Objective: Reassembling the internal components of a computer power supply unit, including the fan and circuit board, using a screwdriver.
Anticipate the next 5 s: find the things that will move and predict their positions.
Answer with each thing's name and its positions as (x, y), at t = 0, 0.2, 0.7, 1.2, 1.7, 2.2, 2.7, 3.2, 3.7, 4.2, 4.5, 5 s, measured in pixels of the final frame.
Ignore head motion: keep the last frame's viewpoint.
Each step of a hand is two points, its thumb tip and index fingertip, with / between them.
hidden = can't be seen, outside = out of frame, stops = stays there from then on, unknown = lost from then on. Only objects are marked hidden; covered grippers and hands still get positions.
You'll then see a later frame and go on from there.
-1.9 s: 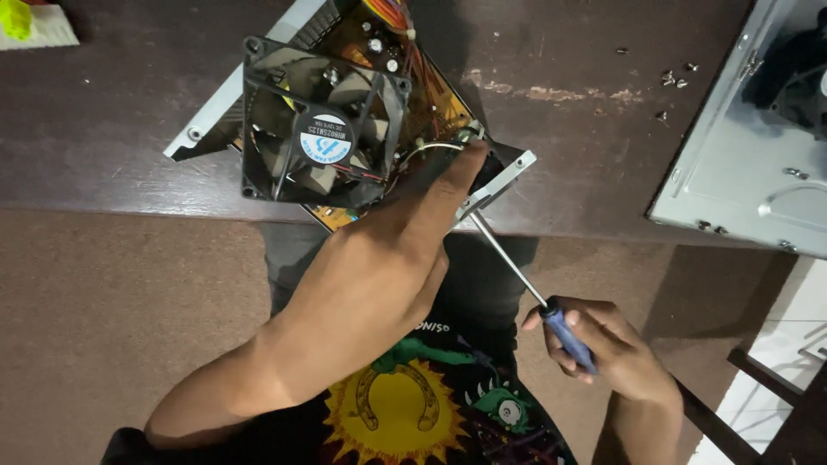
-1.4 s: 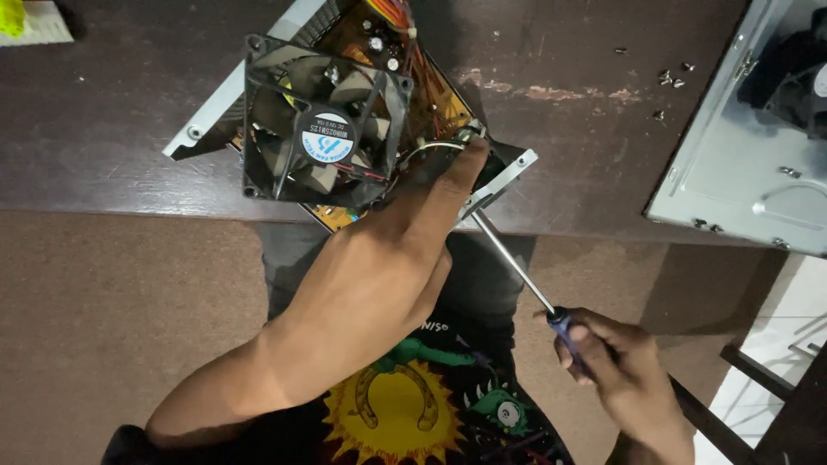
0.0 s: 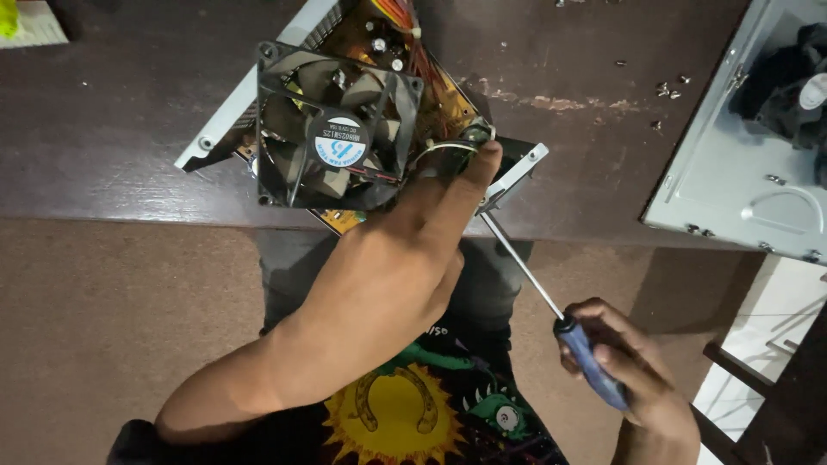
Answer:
blue-handled screwdriver: (557, 313) (548, 307) (548, 287) (557, 281) (561, 286) (561, 290) (558, 286) (557, 285) (555, 288) (557, 284) (555, 273) (561, 275)
right hand: (593, 353)/(561, 331) (585, 336)/(550, 328) (558, 315)/(578, 310) (582, 321)/(591, 309) (577, 320)/(602, 303) (569, 318)/(602, 311) (576, 323)/(586, 301) (577, 320)/(594, 304) (564, 315)/(603, 309) (581, 316)/(593, 300) (572, 316)/(596, 286) (584, 307)/(589, 285)

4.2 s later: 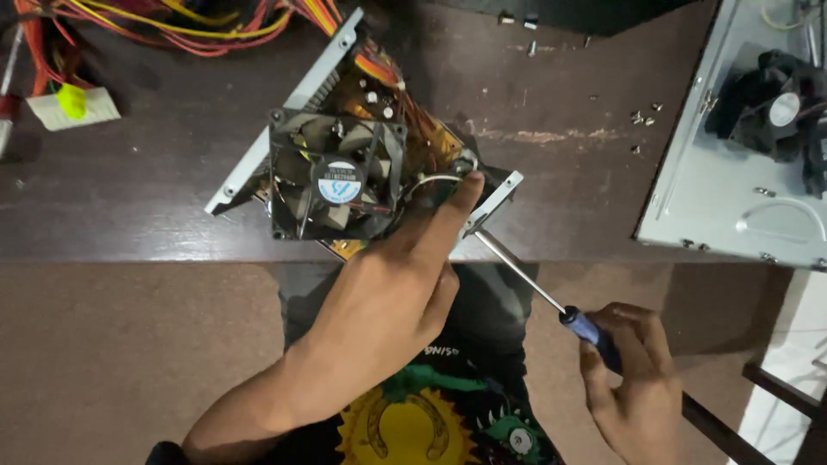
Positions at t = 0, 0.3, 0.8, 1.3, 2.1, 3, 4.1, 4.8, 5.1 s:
blue-handled screwdriver: (556, 305) (555, 294) (560, 296) (565, 298) (616, 271) (593, 281) (534, 293) (543, 309) (552, 312)
black cooling fan with blue and white label: (337, 177) (336, 175) (336, 179) (333, 180) (359, 186) hidden (323, 167) stops
grey metal power supply chassis: (370, 182) (370, 182) (369, 187) (366, 187) (404, 201) (404, 201) (361, 180) (356, 186) (346, 184)
brown circuit board with heatsinks and wires: (411, 158) (412, 155) (413, 159) (410, 158) (453, 171) (453, 171) (399, 138) (389, 146) (377, 146)
left hand: (443, 271)/(474, 178) (440, 273)/(474, 177) (441, 273)/(475, 177) (438, 270)/(472, 176) (569, 297)/(599, 211) (537, 78)/(564, 86) (430, 236)/(551, 167) (418, 231)/(550, 188) (421, 248)/(541, 196)
right hand: (581, 335)/(593, 319) (575, 336)/(596, 305) (585, 326)/(587, 304) (581, 313)/(597, 301) (574, 302)/(564, 303) (576, 303)/(564, 298) (546, 320)/(534, 295) (562, 336)/(535, 333) (577, 337)/(554, 352)

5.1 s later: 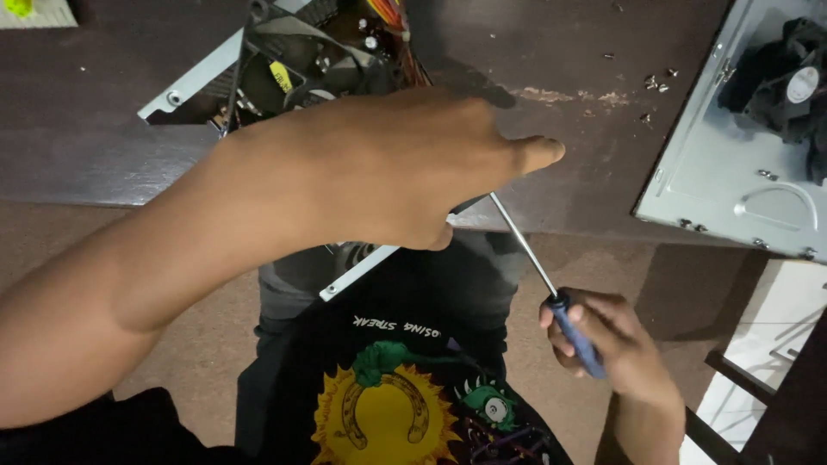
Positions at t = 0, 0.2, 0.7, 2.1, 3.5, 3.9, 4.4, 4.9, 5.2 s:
blue-handled screwdriver: (548, 285) (551, 288) (543, 286) (559, 271) (562, 276) (551, 270) stops
black cooling fan with blue and white label: (314, 90) (317, 88) (312, 88) (305, 82) (296, 86) (296, 85) (291, 78) stops
grey metal power supply chassis: (340, 110) (340, 111) (335, 109) (333, 104) (326, 103) stops
left hand: (419, 202)/(555, 151) (417, 201)/(537, 167) (425, 242)/(529, 171) (423, 254)/(519, 161) (464, 234)/(542, 131) (446, 187)/(430, 189) (448, 209)/(479, 169) (448, 209)/(475, 175) (447, 204)/(515, 148)
right hand: (573, 311)/(546, 326) (567, 321)/(551, 332) (564, 330)/(540, 332) (565, 316)/(605, 304) (578, 322)/(617, 327) (560, 314)/(586, 304) (559, 315)/(590, 296) (566, 312)/(584, 322) (550, 313)/(591, 299)

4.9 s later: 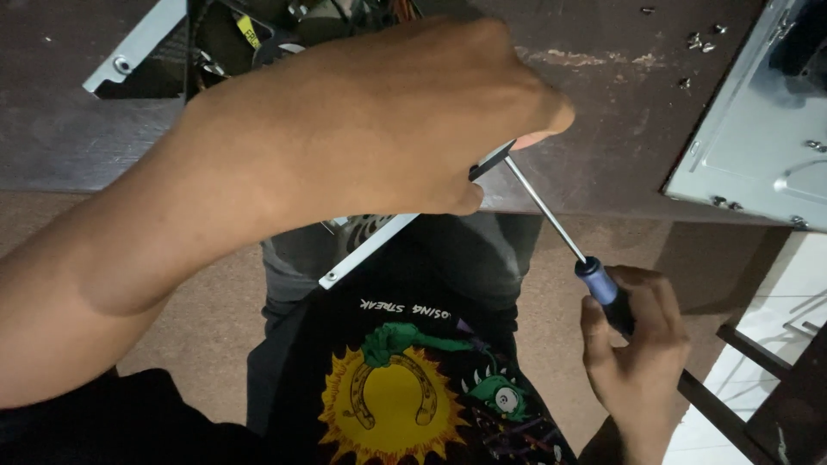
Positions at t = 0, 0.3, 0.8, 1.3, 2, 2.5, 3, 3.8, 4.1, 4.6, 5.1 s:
blue-handled screwdriver: (578, 253) (572, 255) (573, 251) (574, 247) (570, 246) (582, 240) (593, 241) (597, 220) (577, 237) (555, 246) (555, 244)
black cooling fan with blue and white label: (278, 46) (276, 47) (278, 49) (277, 48) (273, 48) (275, 52) (281, 53) (280, 77) (280, 82) (285, 70) (285, 69)
grey metal power supply chassis: (319, 71) (319, 72) (321, 74) (321, 74) (319, 72) (317, 75) (320, 76) (333, 90) (333, 97) (336, 89) (335, 86)
brown circuit board with heatsinks and wires: hidden hidden hidden hidden hidden hidden hidden (372, 40) (369, 34) (371, 18) (374, 20)
left hand: (464, 194)/(496, 155) (464, 188)/(544, 123) (457, 200)/(571, 90) (466, 205)/(561, 100) (438, 174)/(429, 164) (445, 190)/(429, 165) (444, 177)/(425, 186) (434, 174)/(475, 175) (448, 165)/(493, 161) (449, 137)/(461, 165) (460, 147)/(494, 156)
right hand: (587, 299)/(606, 308) (570, 299)/(615, 284) (591, 300)/(601, 316) (591, 290)/(605, 276) (573, 284)/(607, 267) (592, 272)/(614, 249) (625, 263)/(642, 277) (603, 269)/(616, 254) (589, 279)/(595, 260) (565, 284)/(565, 264) (560, 279)/(564, 258)

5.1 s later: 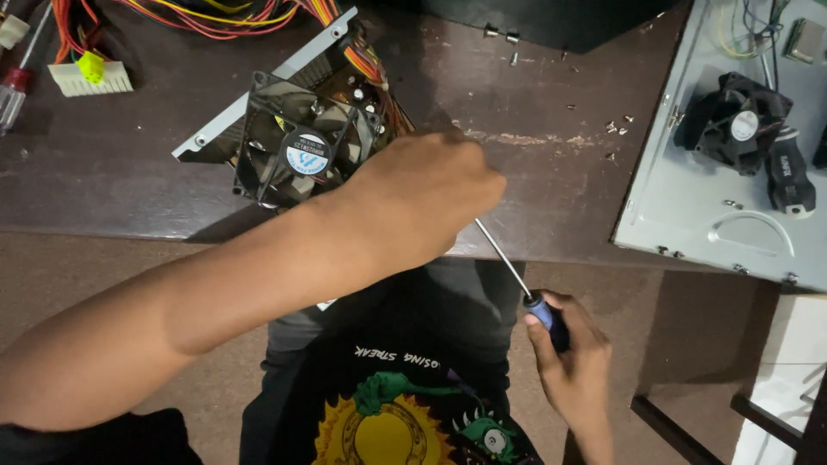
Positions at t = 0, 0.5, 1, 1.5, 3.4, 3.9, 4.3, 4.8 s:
blue-handled screwdriver: (525, 288) (519, 296) (535, 306) (546, 297) (539, 192) (521, 164) stops
black cooling fan with blue and white label: (306, 147) (307, 148) (307, 150) (300, 156) (306, 152) (306, 152) (319, 154) (332, 157)
grey metal power supply chassis: (340, 158) (337, 159) (341, 160) (341, 164) (339, 171) (339, 171) (347, 164) (360, 162)
brown circuit board with heatsinks and wires: (371, 116) (373, 116) (377, 123) (372, 131) (372, 132) (372, 132) (379, 131) (383, 128)
left hand: (434, 203)/(461, 210) (424, 202)/(463, 211) (428, 225)/(459, 223) (423, 225)/(460, 219) (542, 403)/(533, 418) (328, 354)/(300, 276) (360, 267)/(354, 275) (385, 265)/(382, 259)
right hand: (530, 318)/(534, 300) (527, 325)/(516, 311) (536, 332)/(566, 316) (557, 317)/(573, 306) (562, 229)/(571, 201) (529, 223)/(582, 194) (453, 204)/(482, 162) (452, 196)/(494, 153)

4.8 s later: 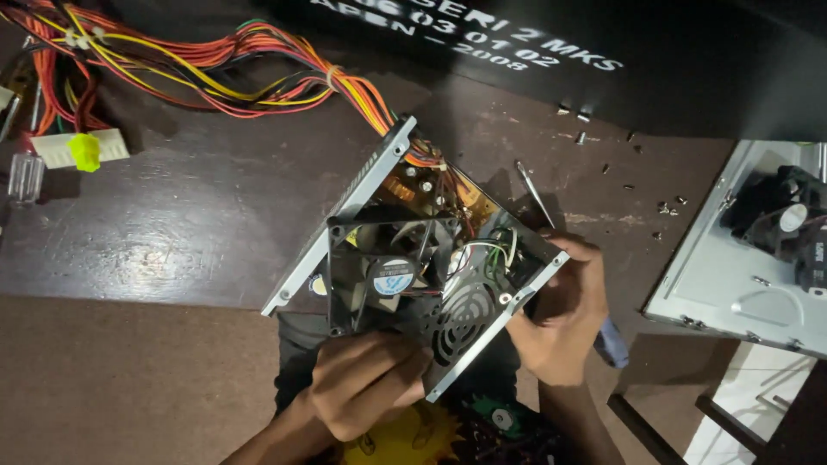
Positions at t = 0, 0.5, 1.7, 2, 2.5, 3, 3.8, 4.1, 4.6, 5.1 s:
black cooling fan with blue and white label: (392, 274) (392, 273) (396, 276) (398, 275) (405, 272) (399, 269) (509, 232) (515, 232) (486, 211) (471, 233)
grey metal power supply chassis: (417, 271) (419, 270) (418, 271) (419, 272) (423, 268) (403, 283) (403, 283) (403, 283) (366, 296) (332, 345)
brown circuit board with heatsinks and wires: (430, 207) (429, 205) (436, 207) (434, 204) (436, 201) (429, 207) (429, 207) (375, 253) (347, 287) (339, 330)
left hand: (432, 370)/(428, 360) (430, 357)/(429, 358) (429, 375)/(423, 359) (427, 363)/(419, 359) (424, 364)/(418, 357) (296, 340)/(273, 327) (363, 305)/(307, 285) (346, 301)/(298, 298) (335, 343)/(283, 356) (331, 399)/(306, 385)
right hand: (498, 287)/(544, 243) (519, 298)/(554, 246) (523, 306)/(567, 270) (521, 304)/(563, 265) (505, 303)/(564, 253) (514, 342)/(592, 309) (464, 296)/(613, 156) (475, 275)/(624, 154) (467, 261)/(574, 134) (464, 290)/(479, 189)

